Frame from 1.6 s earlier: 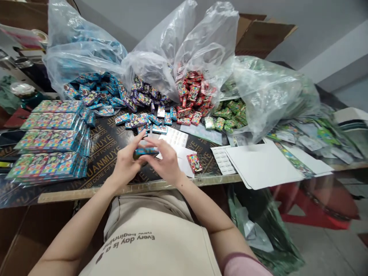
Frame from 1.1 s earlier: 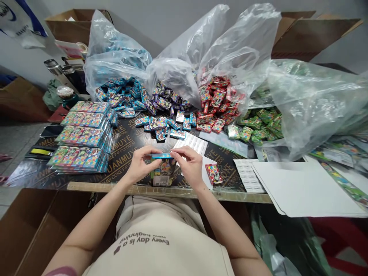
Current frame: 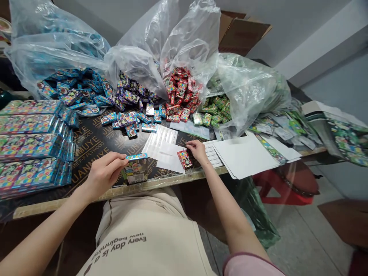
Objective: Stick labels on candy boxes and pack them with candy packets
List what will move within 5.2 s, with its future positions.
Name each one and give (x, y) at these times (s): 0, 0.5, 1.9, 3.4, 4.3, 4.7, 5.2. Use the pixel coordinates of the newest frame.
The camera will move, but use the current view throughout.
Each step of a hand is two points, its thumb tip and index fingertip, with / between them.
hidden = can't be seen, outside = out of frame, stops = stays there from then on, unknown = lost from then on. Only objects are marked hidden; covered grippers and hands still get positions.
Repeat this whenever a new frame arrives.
filled printed candy sleeve: (135, 168) (136, 167) (133, 167) (88, 180) hidden hidden hidden
white label sheet: (170, 158) (170, 158) (170, 158) (170, 158) (170, 158) (170, 158) (143, 161)
left hand: (123, 165)/(129, 164) (121, 163)/(135, 158) (128, 159)/(131, 160) (81, 200)/(93, 185) (117, 189)/(122, 178) (125, 189)/(127, 182) (129, 158)/(138, 161)
right hand: (187, 144)/(185, 145) (186, 149)/(184, 150) (146, 148)/(149, 148) (143, 154)/(144, 151) (148, 160)/(146, 159) (173, 151)/(177, 146) (152, 167)/(152, 168)

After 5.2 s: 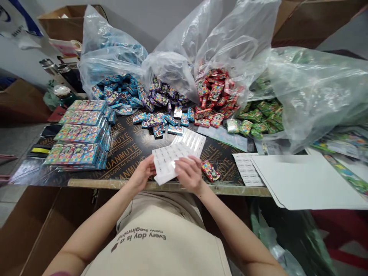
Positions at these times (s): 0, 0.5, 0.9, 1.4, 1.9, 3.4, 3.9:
white label sheet: (169, 162) (156, 155) (157, 154) (160, 171) (162, 176) (211, 162) (204, 164)
red candy box: (210, 170) (210, 170) (210, 170) (210, 170) (210, 170) (239, 163) (214, 159)
left hand: (154, 156)/(162, 161) (150, 156)/(148, 148) (152, 163)/(150, 157) (149, 163)/(148, 166) (149, 164)/(147, 164) (200, 155)/(193, 155) (176, 162)/(176, 157)
right hand: (175, 170)/(175, 171) (172, 162)/(174, 146) (169, 164)/(168, 156) (172, 164)/(172, 165) (173, 163)/(175, 164) (232, 164)/(239, 158) (207, 157)/(210, 153)

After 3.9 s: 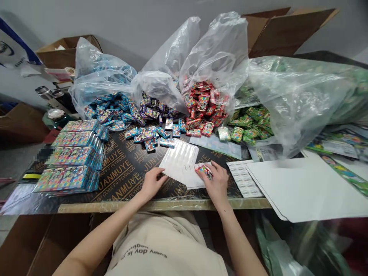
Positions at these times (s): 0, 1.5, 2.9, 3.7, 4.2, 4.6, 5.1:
printed candy sleeve with barcode: hidden hidden (135, 190) (138, 188) (143, 170) (149, 173) (149, 177)
left hand: (167, 176)/(167, 171) (154, 181)/(156, 174) (134, 194)/(147, 177) (134, 177)/(135, 186) (140, 178)/(143, 173) (144, 184)/(145, 176) (143, 183)/(146, 176)
right hand: (198, 169)/(201, 164) (226, 149)/(226, 150) (136, 188)/(144, 182) (138, 172)/(140, 168) (146, 179)/(147, 174) (152, 182)/(152, 169) (147, 171)/(150, 162)

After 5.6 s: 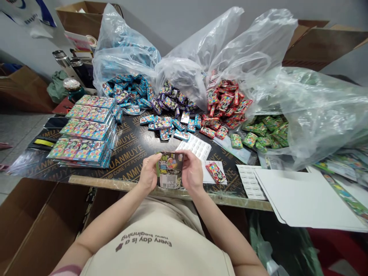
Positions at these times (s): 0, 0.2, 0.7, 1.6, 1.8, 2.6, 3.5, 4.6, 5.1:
printed candy sleeve with barcode: (170, 170) (172, 170) (174, 169) (175, 173) (177, 175) (156, 156) (134, 163) (142, 165) (142, 164)
purple candy box: hidden hidden hidden hidden hidden hidden (162, 153) (170, 166) (163, 162)
left hand: (160, 154)/(163, 158) (158, 151)/(170, 155) (170, 156)/(174, 149) (173, 160)/(176, 162) (172, 169)/(177, 169) (140, 147)/(140, 143) (157, 152)/(153, 148) (150, 176)/(158, 155) (152, 174)/(154, 149)
right hand: (186, 150)/(177, 153) (189, 150)/(180, 155) (190, 153)/(184, 149) (186, 159)/(184, 158) (187, 168)/(186, 160) (171, 163)/(179, 145) (164, 162)/(166, 157) (169, 175)/(172, 157) (165, 175)/(170, 152)

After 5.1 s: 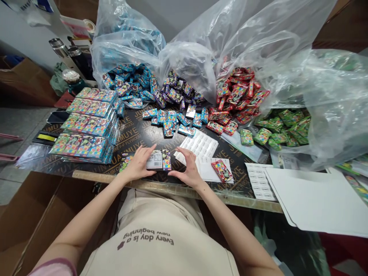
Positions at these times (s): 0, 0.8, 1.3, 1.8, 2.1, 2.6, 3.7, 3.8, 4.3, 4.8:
printed candy sleeve with barcode: (144, 161) (137, 160) (141, 159) (137, 162) (137, 162) (142, 160) (137, 155) stops
blue candy box: (168, 130) (161, 168) (171, 154) (164, 160) (163, 159) (167, 160) hidden hidden hidden hidden
red candy box: (215, 127) (215, 127) (215, 127) (215, 127) (215, 127) (215, 127) (176, 149) (169, 152) (175, 156) (163, 164)
left hand: (155, 171)/(157, 145) (162, 169)/(165, 161) (157, 170)/(154, 144) (168, 158)/(166, 152) (166, 163)/(158, 145) (151, 171)/(150, 142) (169, 151)/(170, 151) (167, 150)/(168, 153) (150, 160)/(144, 138) (170, 165)/(169, 160)
right hand: (168, 173)/(174, 149) (173, 167)/(163, 151) (170, 164)/(172, 145) (164, 172)/(173, 145) (168, 169)/(168, 149) (167, 171)/(169, 148) (173, 154)/(178, 139) (167, 163)/(172, 144) (175, 166)/(181, 144) (164, 177)/(172, 150)

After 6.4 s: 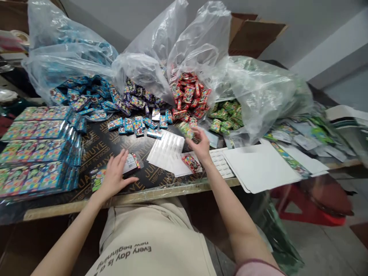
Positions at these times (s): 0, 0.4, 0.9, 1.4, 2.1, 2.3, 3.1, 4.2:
printed candy sleeve with barcode: (116, 171) (107, 173) (107, 173) (107, 173) (113, 185) (111, 185) (112, 185) (108, 185)
red candy box: (137, 160) (135, 161) (132, 161) (128, 161) (136, 176) (134, 173) (133, 173) hidden
green candy box: (187, 131) (132, 166) (132, 173) (133, 180) (139, 182) (138, 185) (137, 196) (139, 175)
left hand: (136, 174)/(129, 152) (137, 164)/(136, 163) (132, 168)/(142, 168) (144, 177)/(142, 170) (121, 192)/(119, 157) (121, 191)/(115, 155) (122, 190)/(119, 160) (118, 188)/(114, 158)
right hand: (188, 139)/(192, 129) (145, 179)/(144, 159) (139, 186)/(145, 153) (142, 188)/(139, 162) (145, 184)/(145, 157) (144, 183)/(145, 158) (137, 182)/(138, 182) (147, 177)/(141, 159)

